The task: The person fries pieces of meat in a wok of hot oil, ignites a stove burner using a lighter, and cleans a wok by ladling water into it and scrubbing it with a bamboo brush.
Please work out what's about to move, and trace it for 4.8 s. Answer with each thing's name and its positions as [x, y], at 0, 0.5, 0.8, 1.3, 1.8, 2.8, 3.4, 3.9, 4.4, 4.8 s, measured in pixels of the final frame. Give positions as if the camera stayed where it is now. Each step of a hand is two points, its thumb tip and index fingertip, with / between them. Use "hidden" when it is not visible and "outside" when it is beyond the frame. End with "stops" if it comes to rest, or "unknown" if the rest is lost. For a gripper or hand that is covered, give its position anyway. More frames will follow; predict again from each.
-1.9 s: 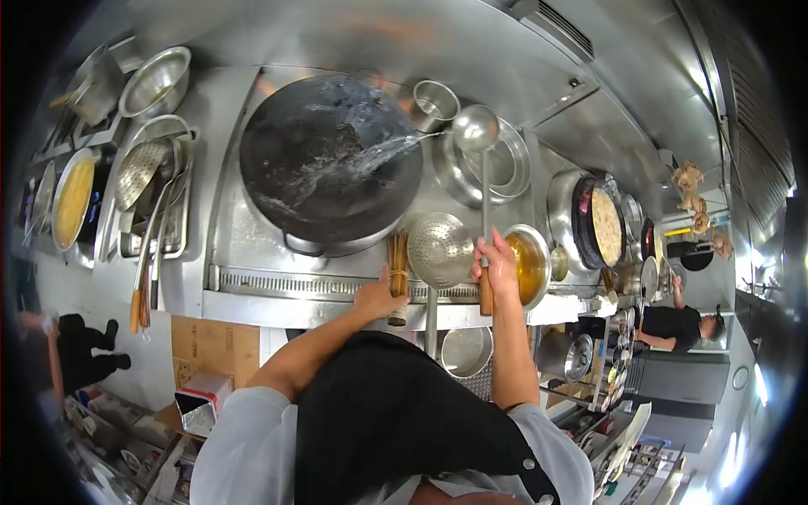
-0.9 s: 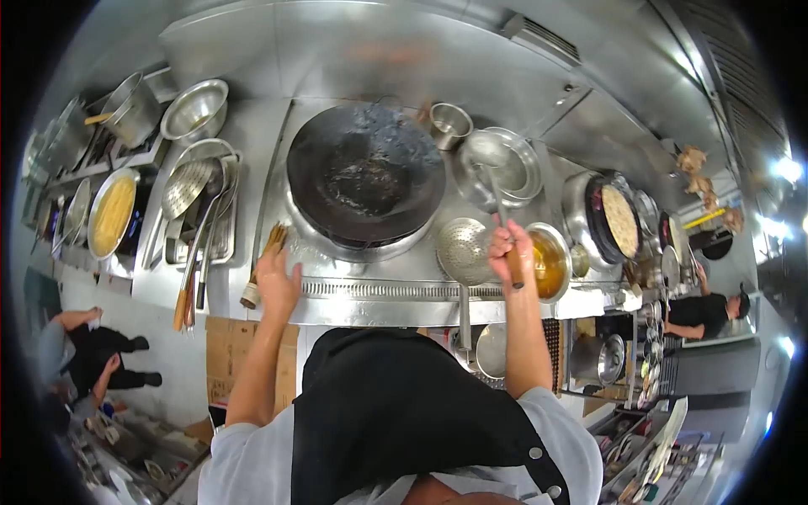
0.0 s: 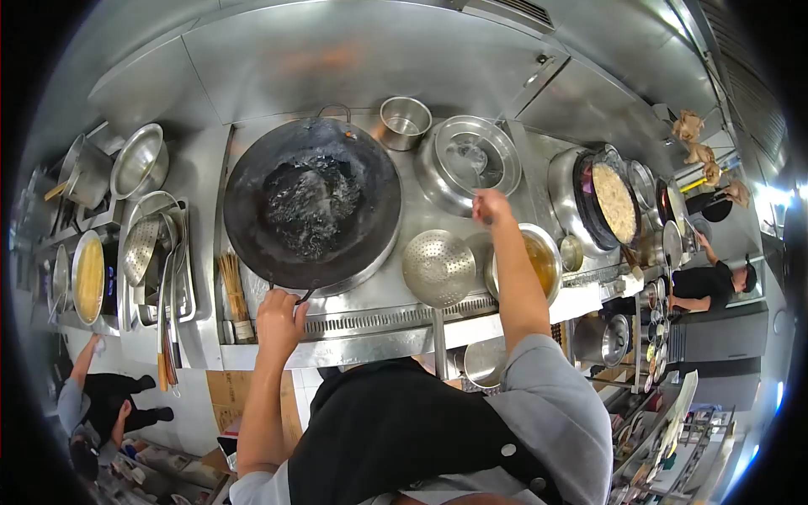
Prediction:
steel ladle with wooden handle: [478, 184] [476, 214] [412, 262] [493, 202] [481, 200] [493, 205] [484, 206] [402, 260] [497, 196] [483, 202]
left hand: [303, 301]/[298, 299] [310, 306]/[303, 305] [296, 330]/[288, 318] [263, 350]/[262, 351] [293, 326]/[288, 319] [286, 342]/[273, 322] [300, 330]/[292, 312] [302, 309]/[294, 308] [245, 326]/[231, 311] [244, 320]/[231, 303]
right hand: [477, 192]/[479, 195] [490, 228]/[478, 227] [440, 286]/[426, 278] [486, 224]/[487, 223] [489, 207]/[486, 210] [483, 232]/[482, 232] [491, 215]/[487, 216] [428, 286]/[417, 278] [486, 209]/[489, 210] [491, 206]/[488, 209]

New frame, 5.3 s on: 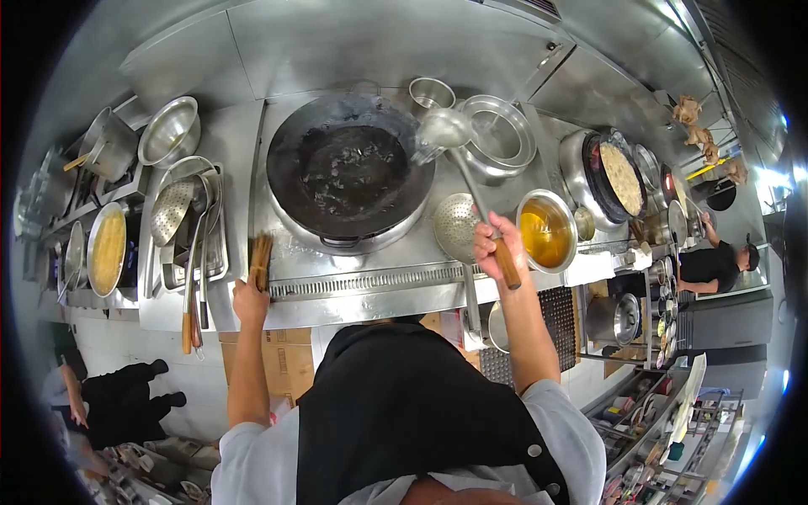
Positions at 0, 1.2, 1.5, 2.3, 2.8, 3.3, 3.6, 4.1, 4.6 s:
steel ladle with wooden handle: [473, 189] [508, 169] [475, 187] [509, 156] [506, 173] [460, 204] [552, 220] [637, 353] [680, 261]
left hand: [261, 288]/[252, 268] [348, 245]/[345, 246] [352, 245]/[345, 247] [339, 294]/[334, 284] [340, 304]/[330, 284] [361, 349]/[353, 331] [466, 357]/[466, 351] [581, 360]/[582, 351] [482, 354]/[475, 355]
right hand: [493, 213]/[482, 207] [517, 179]/[510, 176] [496, 208]/[482, 203] [514, 160]/[514, 164] [521, 191]/[515, 195] [462, 250]/[464, 220] [551, 288]/[565, 262] [623, 373]/[622, 369] [679, 286]/[683, 272]

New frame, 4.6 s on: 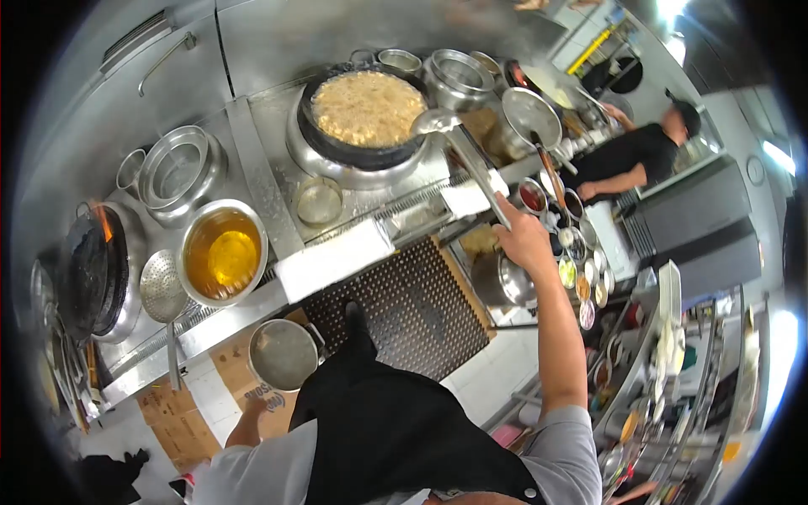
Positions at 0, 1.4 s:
left hand: [272, 396]/[269, 398] [428, 433]/[424, 438]
right hand: [499, 227]/[502, 194] [465, 191]/[457, 176]

